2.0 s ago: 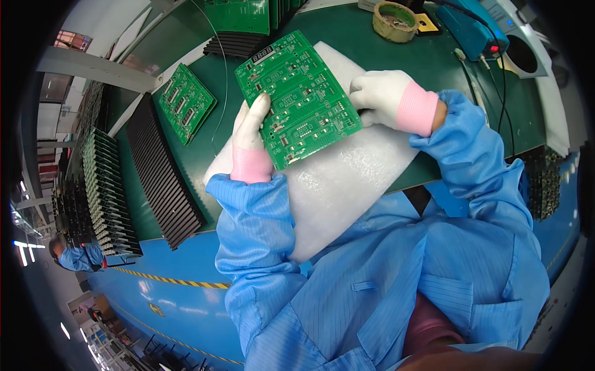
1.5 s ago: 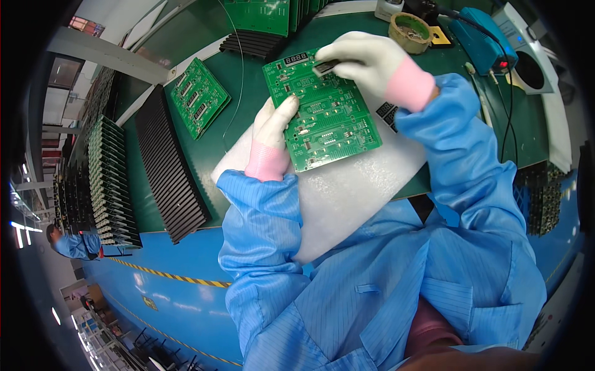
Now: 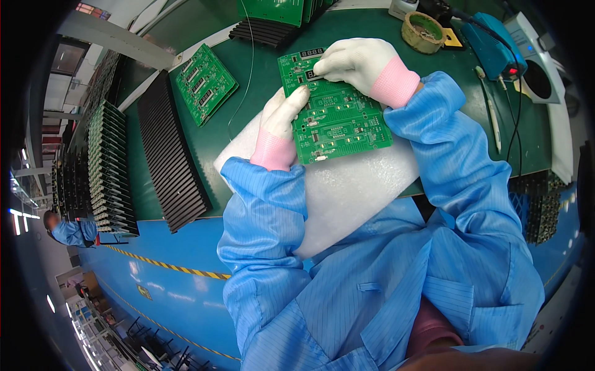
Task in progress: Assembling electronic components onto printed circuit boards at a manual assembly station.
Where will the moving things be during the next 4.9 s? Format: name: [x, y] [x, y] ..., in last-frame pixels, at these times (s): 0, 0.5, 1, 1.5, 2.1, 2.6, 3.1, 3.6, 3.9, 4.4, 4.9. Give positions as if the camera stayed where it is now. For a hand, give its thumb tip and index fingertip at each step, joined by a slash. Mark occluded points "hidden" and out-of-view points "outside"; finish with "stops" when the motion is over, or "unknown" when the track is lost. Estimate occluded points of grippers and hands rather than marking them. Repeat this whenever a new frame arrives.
green circuit board panel: [335, 106] [336, 106] [337, 107] [338, 108] [336, 109] [332, 104] [336, 98] [327, 76] [332, 78] [333, 80] [336, 87]
black four-digit display module: [317, 74] [318, 73] [320, 76] [322, 79] [321, 79] [319, 78] [322, 76] [308, 48] [315, 50] [319, 53] [322, 58]
black four-digit display module: [394, 105] [394, 105] [394, 105] [394, 105] [394, 105] [394, 105] [394, 105] [394, 105] [394, 106] [361, 56] [327, 79]
right hand: [332, 74]/[321, 71] [333, 72]/[321, 69] [336, 76]/[322, 74] [341, 76]/[330, 77] [345, 83]/[336, 78] [335, 68]/[337, 56] [336, 72]/[337, 51] [406, 114]/[408, 96] [409, 122]/[414, 111] [372, 68]/[356, 51] [341, 84]/[331, 75]

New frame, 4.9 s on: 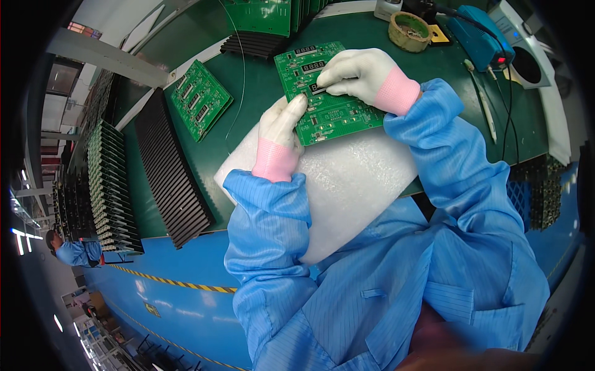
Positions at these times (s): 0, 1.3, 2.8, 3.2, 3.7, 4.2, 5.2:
green circuit board panel: [329, 94] [330, 86] [316, 74] [319, 77] [317, 77] [314, 74] [328, 97]
black four-digit display module: [313, 67] [312, 60] [314, 71] [320, 78] [318, 79] [316, 70] [318, 70]
black four-digit display module: [320, 87] [323, 86] [326, 101] [329, 103] [327, 104] [333, 100] [322, 98]
left hand: [302, 100]/[312, 93] [304, 101]/[313, 92] [315, 112]/[305, 101] [321, 116]/[309, 101] [320, 117]/[310, 103] [320, 113]/[309, 100] [304, 98]/[315, 101]
right hand: [333, 91]/[323, 83] [346, 69]/[343, 45] [343, 102]/[350, 42] [343, 110]/[347, 46] [342, 110]/[348, 48] [343, 100]/[350, 57] [340, 96]/[333, 91]

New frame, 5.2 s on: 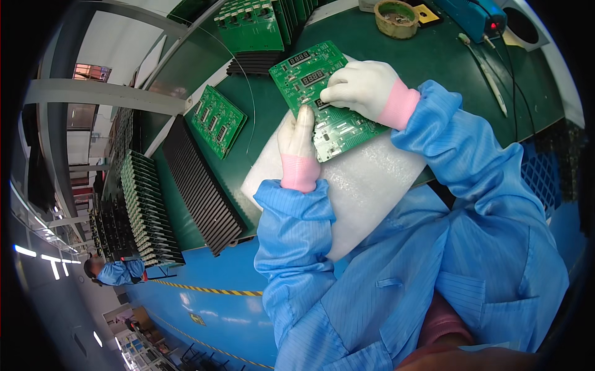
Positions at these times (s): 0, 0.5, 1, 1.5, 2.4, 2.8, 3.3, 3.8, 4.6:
green circuit board panel: [327, 100] [334, 98] [333, 96] [335, 97] [337, 103] [337, 103] [330, 80] [327, 84] [316, 79]
black four-digit display module: [312, 77] [322, 75] [320, 80] [322, 79] [320, 80] [317, 80] [328, 85] [327, 94] [295, 67]
black four-digit display module: [324, 102] [334, 97] [339, 90] [340, 91] [330, 100] [332, 98] [340, 108] [338, 111] [317, 96]
left hand: [303, 106]/[317, 106] [319, 107]/[324, 110] [318, 106]/[328, 98] [320, 106]/[331, 101] [314, 107]/[322, 98] [315, 105]/[322, 100] [327, 116]/[318, 98] [328, 119]/[315, 100] [316, 112]/[307, 96]
right hand: [339, 96]/[332, 94] [350, 96]/[338, 90] [353, 87]/[344, 83] [356, 88]/[345, 84] [344, 100]/[334, 96] [341, 85]/[330, 75] [352, 114]/[344, 88] [351, 118]/[342, 88] [359, 80]/[351, 60]

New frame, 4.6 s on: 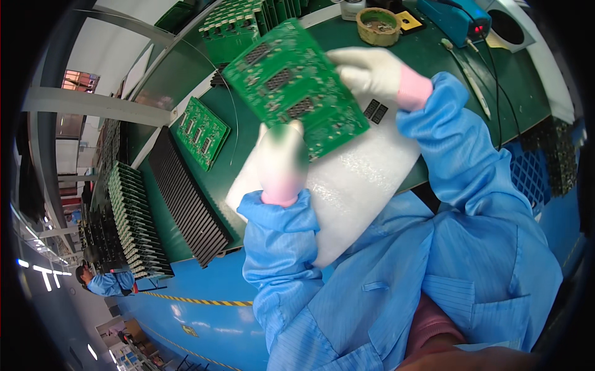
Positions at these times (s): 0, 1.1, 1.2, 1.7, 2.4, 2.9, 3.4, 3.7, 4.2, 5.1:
green circuit board panel: [299, 91] [308, 116] [305, 120] [303, 121] [303, 121] [303, 123] [301, 124] [298, 116] [304, 87] [297, 70]
black four-digit display module: [278, 80] [303, 86] [303, 88] [302, 89] [302, 89] [302, 90] [301, 90] [294, 84] [311, 99] [295, 57]
black four-digit display module: [300, 108] [309, 111] [310, 111] [310, 111] [310, 110] [310, 111] [309, 111] [307, 108] [325, 117] [314, 90]
black four-digit display module: [371, 109] [324, 117] [322, 128] [320, 134] [321, 133] [320, 133] [320, 134] [327, 132] [338, 132] [334, 119]
left hand: [299, 124]/[290, 108] [295, 122]/[302, 109] [294, 121]/[302, 108] [294, 122]/[304, 108] [294, 122]/[304, 109] [294, 122]/[304, 108] [292, 120]/[302, 107] [309, 125]/[304, 108] [339, 141]/[305, 112] [322, 132]/[295, 113]
right hand: [342, 91]/[334, 71] [338, 116]/[320, 106] [337, 122]/[320, 114] [337, 132]/[324, 127] [340, 129]/[326, 128] [344, 123]/[326, 128] [348, 123]/[326, 128] [350, 124]/[328, 109] [344, 135]/[338, 104] [344, 106]/[338, 88]

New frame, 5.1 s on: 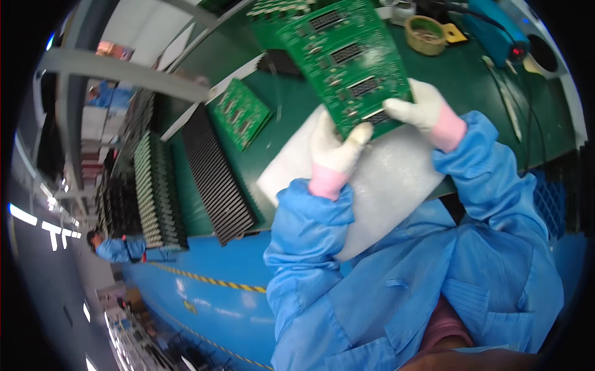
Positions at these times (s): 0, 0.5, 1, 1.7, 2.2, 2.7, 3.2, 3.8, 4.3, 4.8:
green circuit board panel: [355, 67] [231, 110] [235, 106] [238, 111] stops
black four-digit display module: [346, 54] [227, 112] [229, 108] hidden hidden hidden [233, 112] stops
black four-digit display module: [363, 87] [238, 122] [238, 120] hidden hidden hidden [241, 122] stops
black four-digit display module: hidden [410, 114] [410, 114] [410, 114] [410, 114] [407, 114] [404, 114] [409, 113] [349, 75] [350, 79]
green circuit board panel: hidden hidden hidden hidden hidden [360, 110] [356, 117] [365, 118] [373, 127] [373, 128]
left hand: [364, 129]/[338, 107] [227, 131]/[225, 126] [226, 131]/[229, 127] [291, 47]/[270, 29] [252, 22]/[237, 28] [300, 50]/[336, 54] [334, 108]/[344, 98] [346, 110]/[356, 97] [355, 113]/[361, 98] [357, 113]/[363, 102]
right hand: [387, 107]/[381, 89] [400, 76]/[386, 64] [396, 83]/[381, 73] [392, 91]/[377, 77] [398, 75]/[384, 62] [391, 100]/[375, 85] [418, 112]/[401, 95] [419, 110]/[409, 104] [367, 74]/[352, 66] [366, 81]/[354, 77]

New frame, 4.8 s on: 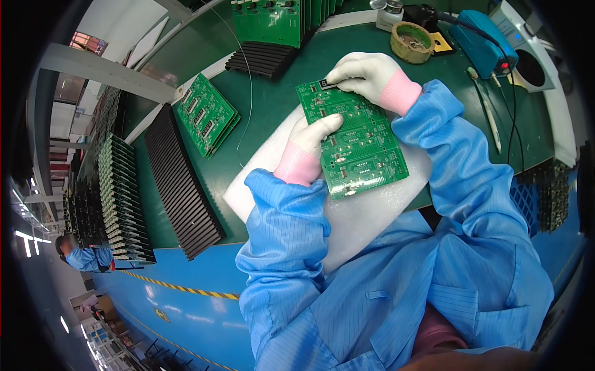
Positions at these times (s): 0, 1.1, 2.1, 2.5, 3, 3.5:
black four-digit display module: [329, 83] hidden [328, 86] [337, 79] [183, 105] hidden
green circuit board panel: [352, 137] [353, 138] [356, 141] [354, 138] [230, 133] [183, 172]
white foam sheet: [335, 178] [335, 178] [335, 178] [335, 178] [335, 174] [425, 157]
left hand: [336, 121]/[342, 109] [335, 122]/[341, 107] [337, 123]/[344, 106] [348, 129]/[353, 109] [211, 137]/[212, 123] [176, 172]/[184, 155]

